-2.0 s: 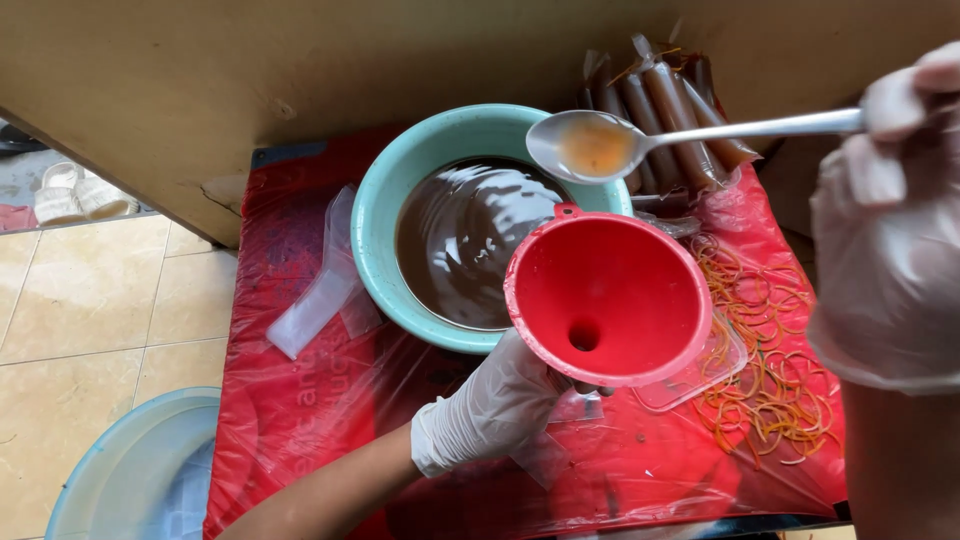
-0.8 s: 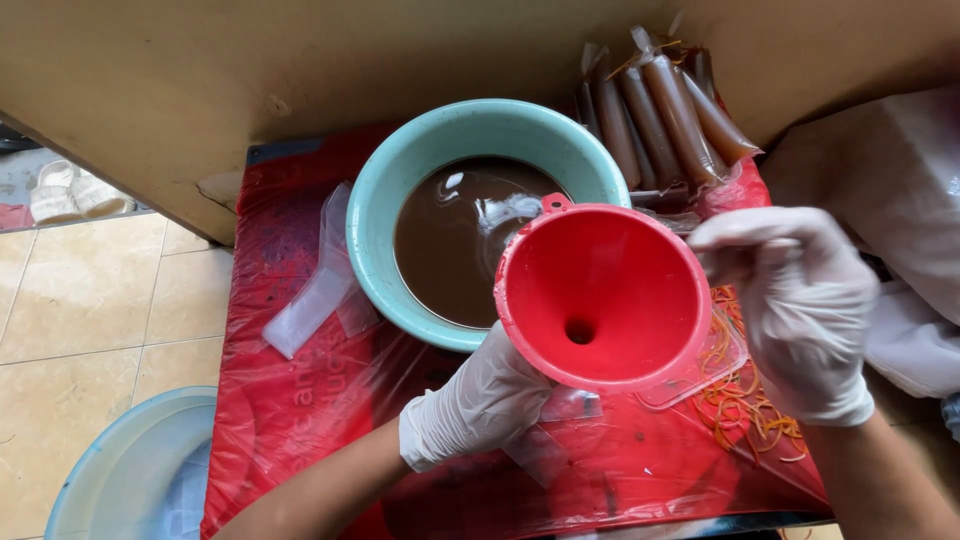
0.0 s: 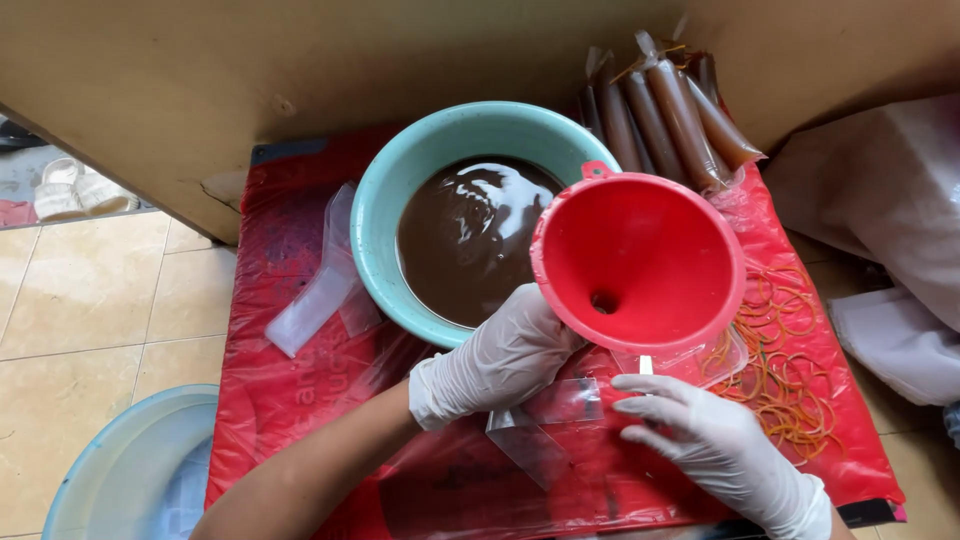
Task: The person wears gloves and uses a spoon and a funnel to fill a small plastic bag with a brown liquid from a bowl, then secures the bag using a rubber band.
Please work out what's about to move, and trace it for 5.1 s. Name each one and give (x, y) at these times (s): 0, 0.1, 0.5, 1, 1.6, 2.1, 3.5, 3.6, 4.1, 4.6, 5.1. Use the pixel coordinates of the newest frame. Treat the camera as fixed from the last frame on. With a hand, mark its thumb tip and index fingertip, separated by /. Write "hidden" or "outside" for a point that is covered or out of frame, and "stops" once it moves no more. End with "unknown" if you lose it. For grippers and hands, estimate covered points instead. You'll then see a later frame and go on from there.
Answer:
metal spoon: (645, 364) (621, 354) stops
red plastic funnel: (634, 267) (639, 272) (632, 270) (765, 197) (663, 300) stops
small plastic bag of brown liquid: hidden hidden hidden (611, 319) (617, 310) (599, 326) (596, 325) (586, 338) (639, 313) (643, 311) (640, 296)
left hand: (605, 322)/(613, 326) (613, 320)/(621, 336) (606, 320)/(613, 328) (615, 306)/(611, 330) (622, 322)/(622, 279) (603, 321)/(599, 283) (615, 317)/(598, 256) (616, 319)/(638, 271) (648, 307)/(646, 351) (623, 313)/(613, 350) (631, 309)/(617, 346)
right hand: (628, 431)/(620, 405) (621, 442)/(614, 401) (686, 340)/(684, 303) (760, 270)/(785, 267) (649, 329)/(652, 271) (610, 326)/(621, 309) (616, 311)/(616, 304) (621, 312)/(615, 314) (670, 329)/(658, 318) (752, 256)/(751, 258) (732, 268)/(747, 276)

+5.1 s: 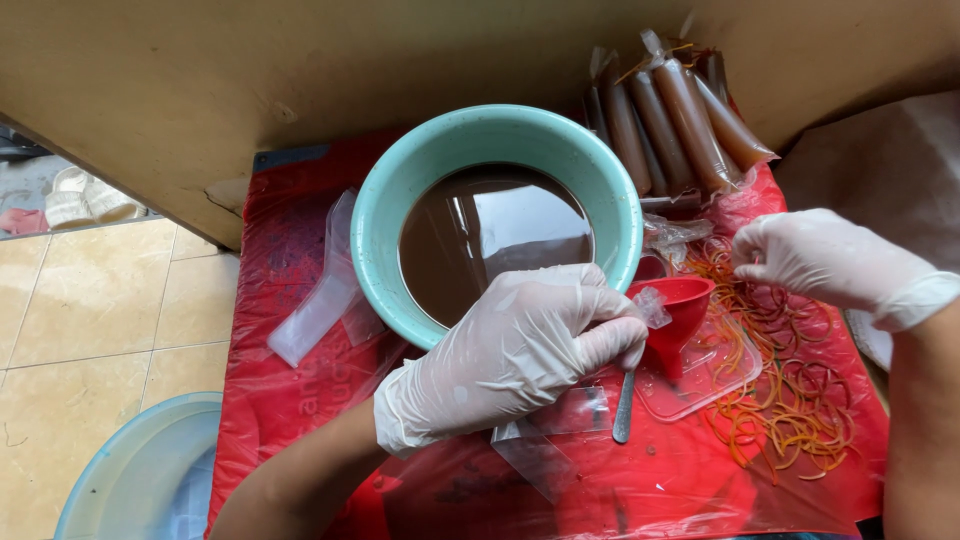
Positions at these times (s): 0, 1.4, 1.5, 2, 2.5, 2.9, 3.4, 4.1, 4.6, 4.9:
small plastic bag of brown liquid: (645, 312) (599, 345) stops
left hand: (635, 326)/(621, 365) (613, 308)/(622, 349) stops
right hand: (742, 273)/(758, 281) (765, 285)/(763, 274) (765, 288)/(773, 283) (758, 239)/(763, 235) (808, 285)/(801, 287) (786, 259)/(795, 253) (791, 267)/(803, 275) (787, 221)/(795, 215) (762, 295)/(771, 291) (759, 282)/(768, 291)

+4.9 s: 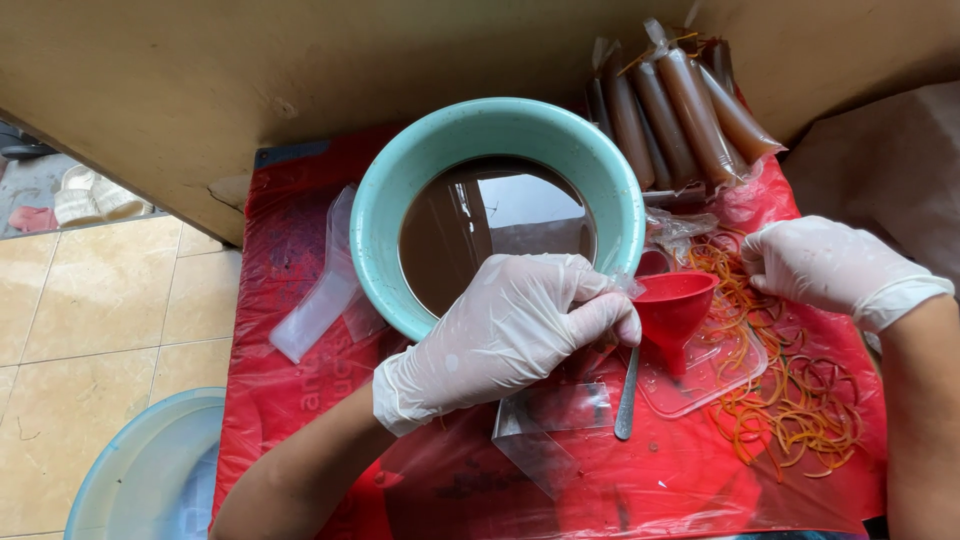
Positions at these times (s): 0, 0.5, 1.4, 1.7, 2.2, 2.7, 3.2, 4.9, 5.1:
small plastic bag of brown liquid: (600, 348) (601, 348) (599, 346) (598, 348) (596, 350) (599, 347) (596, 353) (671, 429) (628, 337)
orange rubber band: hidden hidden (763, 246) (768, 245) (678, 370) (625, 330) (639, 338) hidden (564, 373)
left hand: (615, 307)/(625, 350) (617, 306)/(626, 350) (617, 306)/(627, 351) (615, 303)/(627, 348) (616, 295)/(630, 340) (602, 301)/(571, 351) (615, 304)/(596, 348) (622, 342)/(571, 403) (578, 280)/(555, 337)
right hand: (767, 277)/(776, 287) (796, 245)/(797, 225) (786, 238)/(772, 238) (794, 263)/(791, 253) (681, 375)/(699, 379) (645, 331)/(629, 333) (702, 368)/(696, 380) (590, 309)/(554, 364) (582, 455)/(586, 464)

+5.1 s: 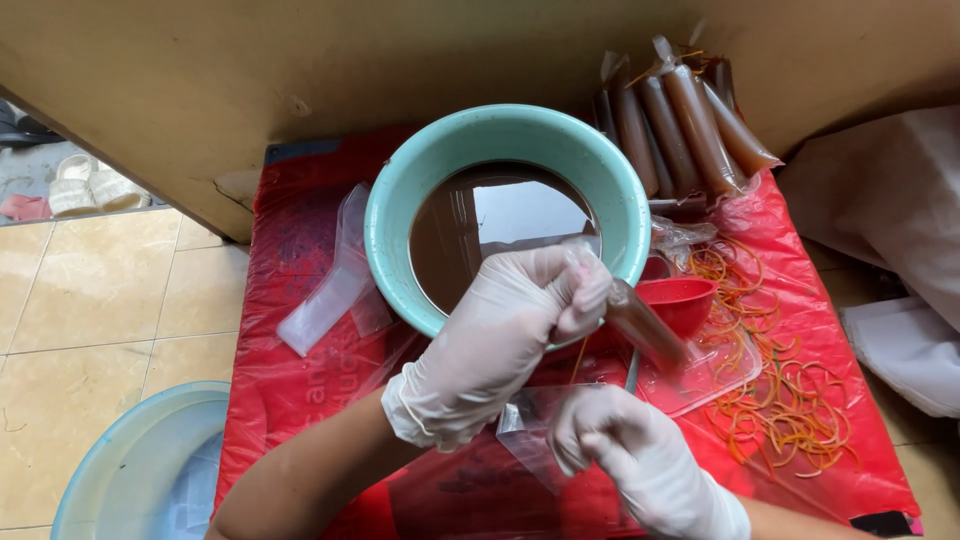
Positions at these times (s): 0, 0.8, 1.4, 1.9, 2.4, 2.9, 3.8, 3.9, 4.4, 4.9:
small plastic bag of brown liquid: (643, 326) (637, 302) (646, 313) (680, 359) (681, 321) (618, 398) (666, 376) (656, 420) (663, 444) (676, 470)
orange rubber band: (579, 361) (573, 347) (605, 337) (638, 364) hidden hidden (663, 405) (629, 424) (616, 393) (615, 395)
left hand: (597, 273)/(575, 325) (599, 273)/(554, 335) (600, 259)/(556, 339) (634, 320)/(584, 389) (582, 327)/(621, 344) (582, 405)/(604, 428) (601, 394)/(581, 417) (612, 404)/(572, 440) (594, 368)/(555, 416) (614, 394)/(571, 415)
right hand: (593, 440)/(594, 451) (558, 403)/(570, 412) (608, 381)/(603, 377) (613, 415)/(581, 387) (625, 411)/(639, 427) (682, 454)/(706, 493) (767, 441)/(796, 471) (722, 403)/(721, 428) (640, 403)/(639, 391) (608, 443)/(650, 464)

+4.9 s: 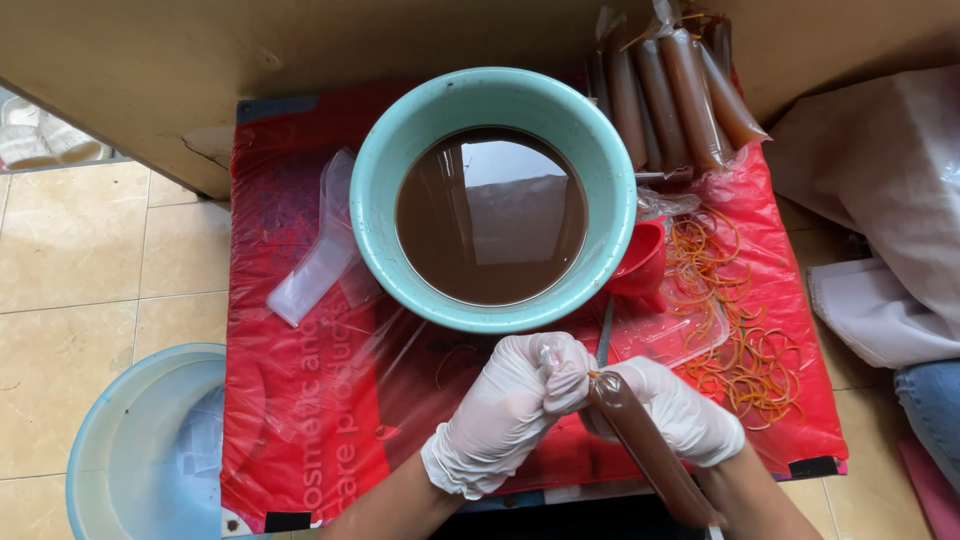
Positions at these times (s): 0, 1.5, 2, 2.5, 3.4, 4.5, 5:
small plastic bag of brown liquid: (645, 442) (633, 448) (645, 375) (638, 461) (628, 428) (584, 362) (578, 361)
orange rubber band: (595, 375) (602, 389) (620, 417) (608, 399) (620, 393) (591, 365) (596, 354)
left hand: (594, 381)/(556, 401) (592, 388)/(553, 418) (588, 384)/(565, 414) (601, 411)/(582, 446) (610, 411)/(587, 453) (545, 336)/(579, 346) (566, 328)/(582, 350)
right hand: (587, 413)/(623, 429) (600, 382)/(596, 403) (684, 444)/(640, 447) (599, 367)/(592, 379) (626, 370)/(608, 377) (612, 375)/(606, 383) (581, 362)/(606, 359)

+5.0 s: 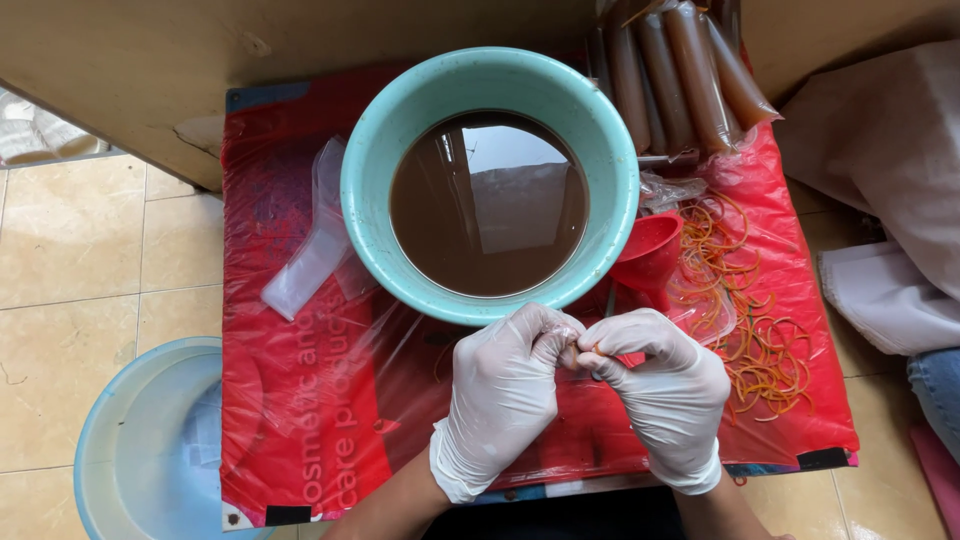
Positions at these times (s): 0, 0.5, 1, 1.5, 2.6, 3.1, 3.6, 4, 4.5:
small plastic bag of brown liquid: (573, 357) (584, 364) (581, 358) (594, 355) (600, 337) (602, 351) (592, 348) (588, 344) (591, 368)
left hand: (560, 323)/(577, 345) (574, 330)/(589, 348) (581, 332)/(590, 342) (573, 329)/(579, 369) (580, 324)/(581, 370) (625, 355)/(609, 360) (599, 353)/(581, 333) (599, 341)/(593, 333) (609, 362)/(601, 359)
right hand: (577, 357)/(602, 354) (607, 358)/(598, 349) (603, 355)/(604, 369) (640, 327)/(652, 336) (646, 313)/(654, 316) (617, 321)/(629, 327) (611, 342)/(613, 344) (628, 322)/(626, 328) (614, 351)/(602, 373)

